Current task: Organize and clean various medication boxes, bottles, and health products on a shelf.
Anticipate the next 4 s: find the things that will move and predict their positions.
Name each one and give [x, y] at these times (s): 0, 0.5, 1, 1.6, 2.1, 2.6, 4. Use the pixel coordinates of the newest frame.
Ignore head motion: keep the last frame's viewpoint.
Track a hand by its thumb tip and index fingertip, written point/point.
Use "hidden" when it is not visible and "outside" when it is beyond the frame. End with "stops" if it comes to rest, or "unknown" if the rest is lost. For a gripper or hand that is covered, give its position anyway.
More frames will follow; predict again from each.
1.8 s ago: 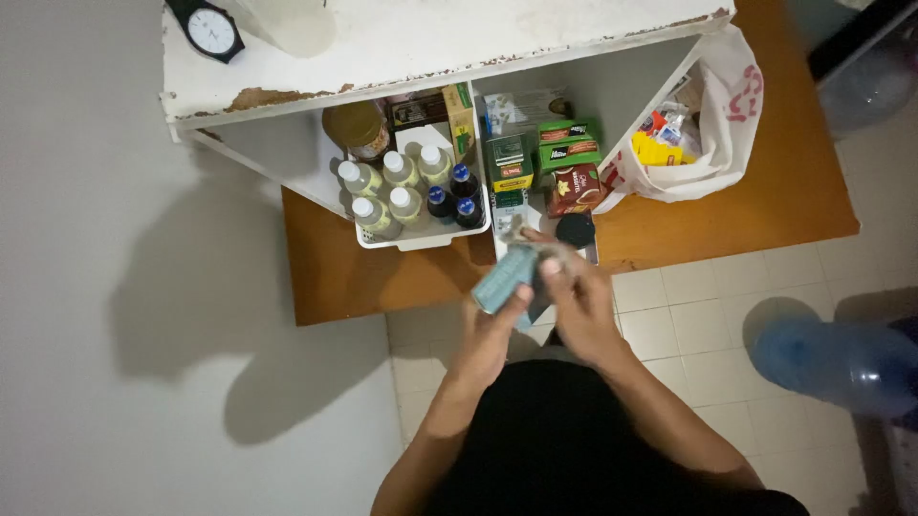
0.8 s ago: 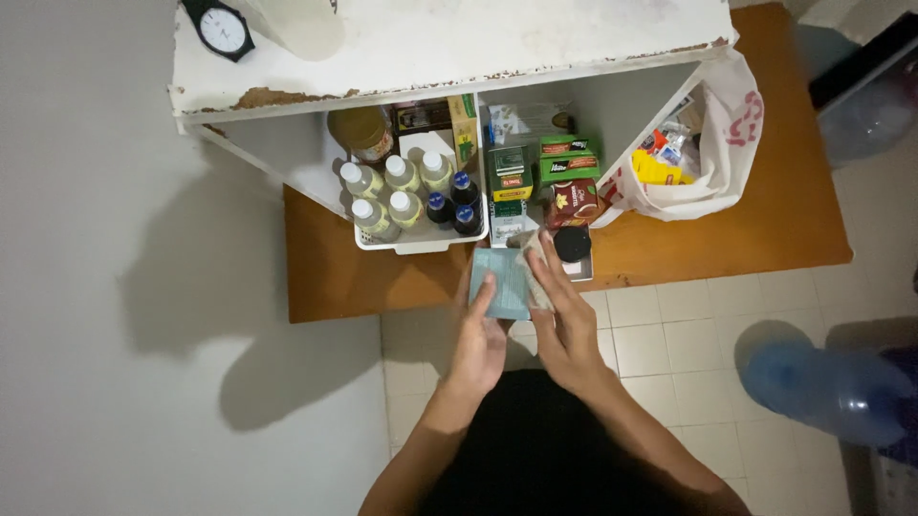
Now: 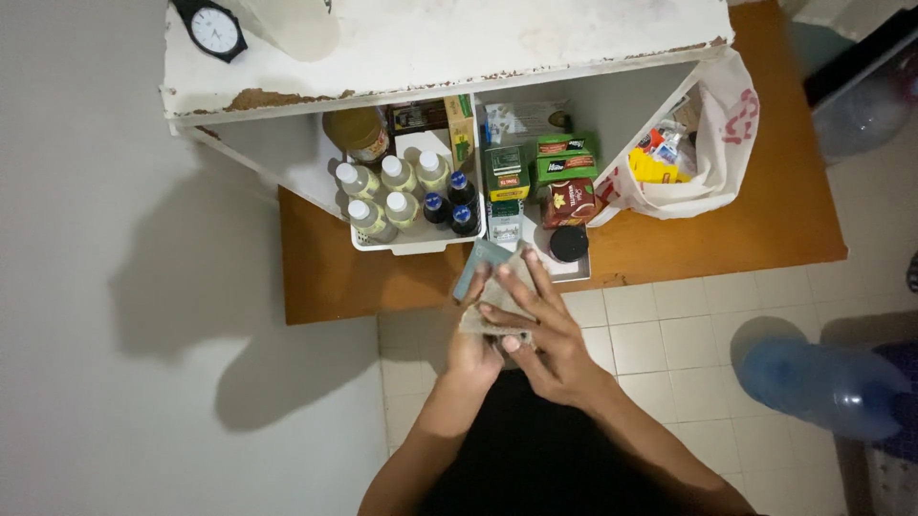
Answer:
light blue box: [485, 272] [512, 289] [503, 295] [501, 280] [470, 263] [498, 283] [530, 311]
beige cleaning cloth: [499, 301] [548, 255] [546, 254] [537, 258] [500, 295] [540, 272] [600, 289]
left hand: [475, 278]/[495, 267] [497, 277]/[493, 264] [480, 271]/[499, 255] [509, 284]/[473, 234] [457, 271]/[448, 269] [465, 272]/[475, 258] [540, 307]/[524, 297]
right hand: [509, 333]/[486, 309] [566, 269]/[565, 237] [532, 311]/[503, 272] [544, 286]/[527, 239] [498, 329]/[483, 312] [542, 298]/[535, 263] [595, 284]/[596, 273]

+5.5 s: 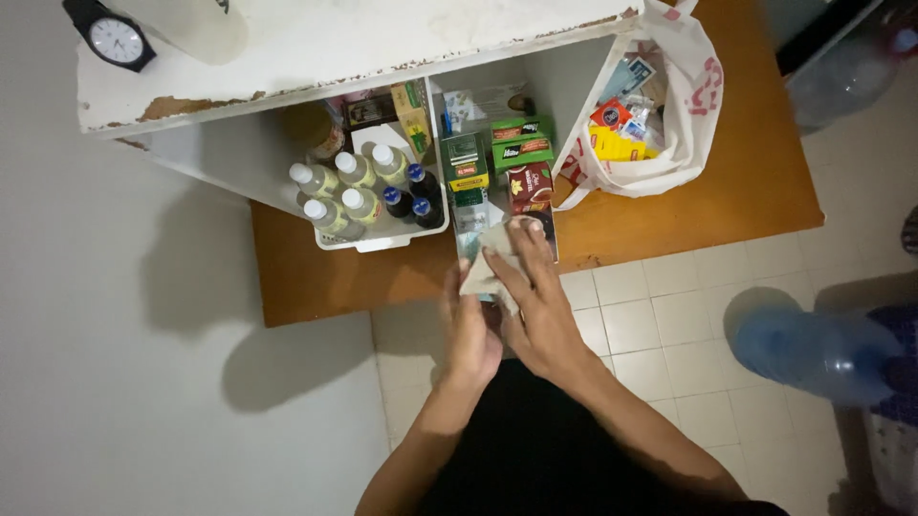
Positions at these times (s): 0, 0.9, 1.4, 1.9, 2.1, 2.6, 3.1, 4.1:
light blue box: [485, 272] [502, 252] [498, 272] [475, 288] [475, 297] [467, 276] [419, 217] [385, 163]
beige cleaning cloth: [493, 267] [520, 288] [556, 273] [597, 261] [573, 235] [593, 232] stops
white plastic basket of bottles: [373, 176] [373, 176] [373, 176] [373, 176] [373, 176] [373, 176] [373, 176] [388, 204]
left hand: [469, 279]/[471, 259] [496, 262]/[513, 255] [494, 259]/[479, 248] [476, 271]/[447, 260] [477, 278]/[450, 272] [458, 261]/[441, 266] [357, 255]/[374, 253] [390, 284]/[397, 282]
right hand: [502, 300]/[487, 255] [537, 292]/[507, 273] [558, 276]/[546, 256] [605, 239]/[600, 235] [568, 237]/[579, 210] [505, 287]/[507, 241] [382, 252]/[402, 196] [340, 168]/[368, 124]

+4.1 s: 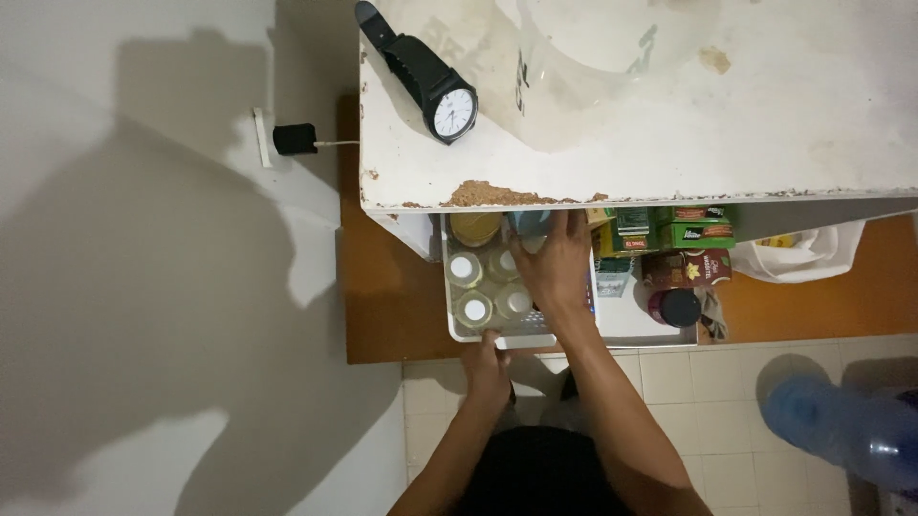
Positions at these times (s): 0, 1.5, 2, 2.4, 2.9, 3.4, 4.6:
light blue box: [746, 155] [746, 155] [746, 155] [746, 155] [772, 161] [802, 267] hidden
beige cleaning cloth: [713, 314] [713, 314] [713, 314] hidden hidden hidden [776, 415]
white plastic basket of bottles: [519, 264] [576, 276] stops
yellow packet: [775, 241] [775, 241] [775, 241] [781, 213] [764, 215] [759, 224] [759, 224]
left hand: [501, 343]/[507, 341] [570, 384]/[571, 398] [825, 342]/[806, 341] [821, 226]/[810, 204] [811, 209]/[780, 192] [840, 268]/[795, 241] [709, 415]/[695, 381]
right hand: [511, 238]/[555, 196] [623, 331]/[628, 307] [857, 286]/[864, 275] [777, 200]/[793, 178] [762, 183]/[806, 157] [822, 300]/[834, 276] [791, 436]/[797, 429]

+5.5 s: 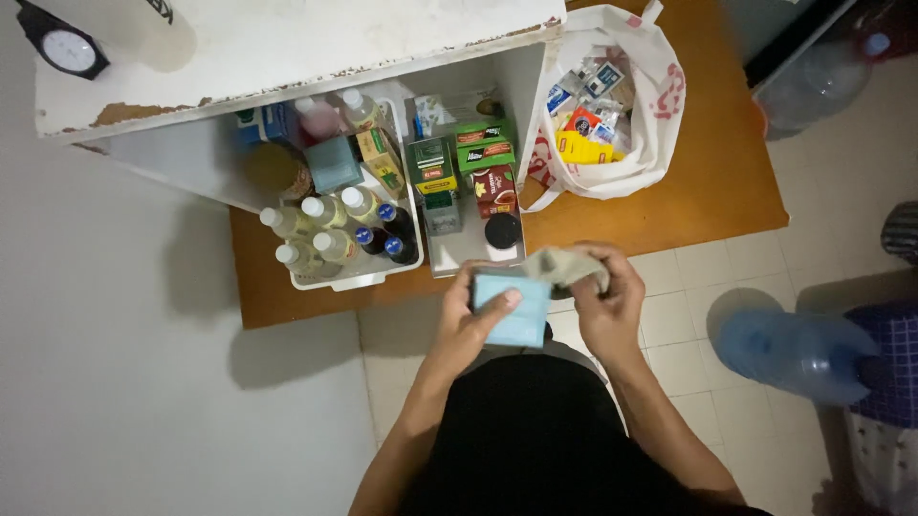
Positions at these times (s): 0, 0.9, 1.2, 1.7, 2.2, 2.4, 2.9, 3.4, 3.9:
light blue box: [511, 308] [472, 277] [450, 260] [443, 258] [462, 296] [459, 309] [450, 282] [456, 286] [434, 253]
beige cleaning cloth: [562, 268] [521, 264] [503, 272] [461, 289] [501, 231] [452, 261] [495, 269] [502, 264] [482, 278]
left hand: [515, 296]/[505, 274] [491, 297]/[476, 260] [467, 281]/[461, 258] [394, 267]/[444, 226] [448, 284]/[471, 258] [442, 286]/[471, 277] [425, 266]/[441, 260] [467, 274]/[457, 251] [434, 249]/[400, 222]
right hand: [574, 273]/[572, 251] [532, 292]/[518, 237] [502, 300]/[504, 256] [449, 327]/[433, 275] [504, 242]/[502, 217] [455, 289]/[437, 259] [499, 286]/[495, 259] [504, 280]/[495, 251] [493, 312]/[481, 270]

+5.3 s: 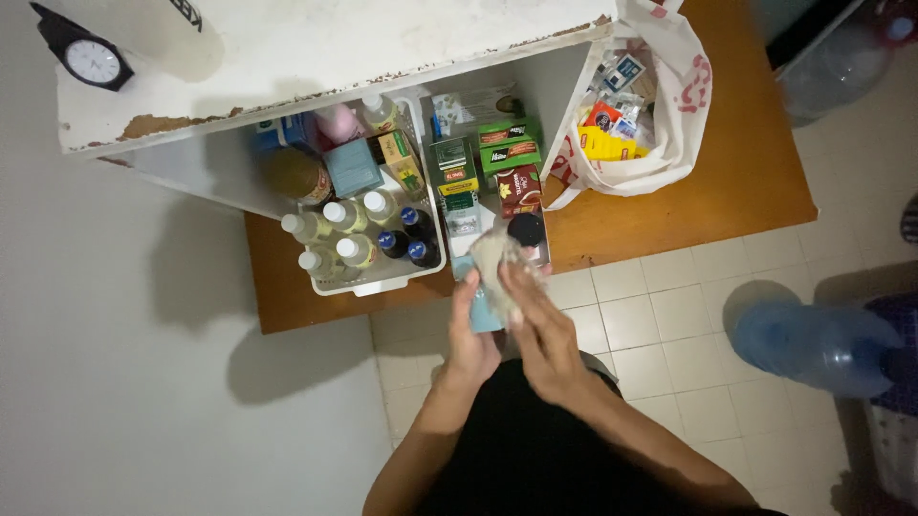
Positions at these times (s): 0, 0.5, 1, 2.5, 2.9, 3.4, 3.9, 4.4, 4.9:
light blue box: [482, 294] [494, 273] [505, 302] [534, 279] [537, 271] [502, 262] [520, 267] [542, 284] [531, 256]
beige cleaning cloth: [498, 268] [484, 301] [533, 262] [580, 257] [570, 234] [565, 293] [552, 266] [584, 239] [580, 261]
left hand: [471, 278]/[501, 250] [458, 254]/[521, 260] [492, 280]/[522, 273] [527, 271]/[510, 237] [536, 277]/[509, 262] [493, 254]/[481, 239] [485, 256]/[509, 243] [507, 266]/[498, 253] [510, 255]/[515, 245]
right hand: [517, 314]/[510, 274] [498, 320]/[491, 296] [528, 266]/[524, 265] [588, 275]/[587, 247] [570, 262]/[563, 249] [593, 280]/[582, 276] [587, 298]/[554, 272] [590, 245]/[582, 247] [582, 291]/[559, 265]

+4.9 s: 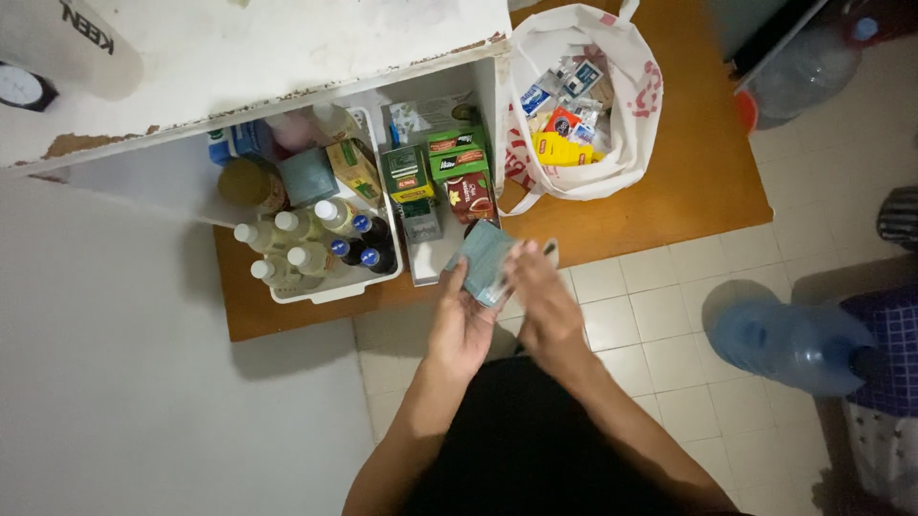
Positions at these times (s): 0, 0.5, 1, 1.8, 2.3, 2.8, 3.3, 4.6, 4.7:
light blue box: [483, 262] [478, 270] [484, 274] [432, 275] [316, 240] [289, 171] [300, 179] hidden hidden
beige cleaning cloth: [524, 268] [523, 277] [537, 273] [529, 234] [529, 234] [529, 234] [529, 234] hidden hidden
left hand: [460, 262]/[470, 252] [449, 263]/[452, 250] [457, 267]/[452, 255] [414, 268]/[408, 264] [278, 276]/[280, 258] [269, 272]/[261, 255] [257, 267]/[247, 250] [603, 178]/[598, 163] [599, 180]/[590, 173]
right hand: [527, 298]/[501, 273] [536, 282]/[523, 262] [557, 292]/[538, 259] [468, 286]/[465, 254] [311, 282]/[330, 226] [282, 201]/[298, 162] [287, 201]/[309, 166] [617, 175]/[605, 156] [614, 167]/[607, 149]

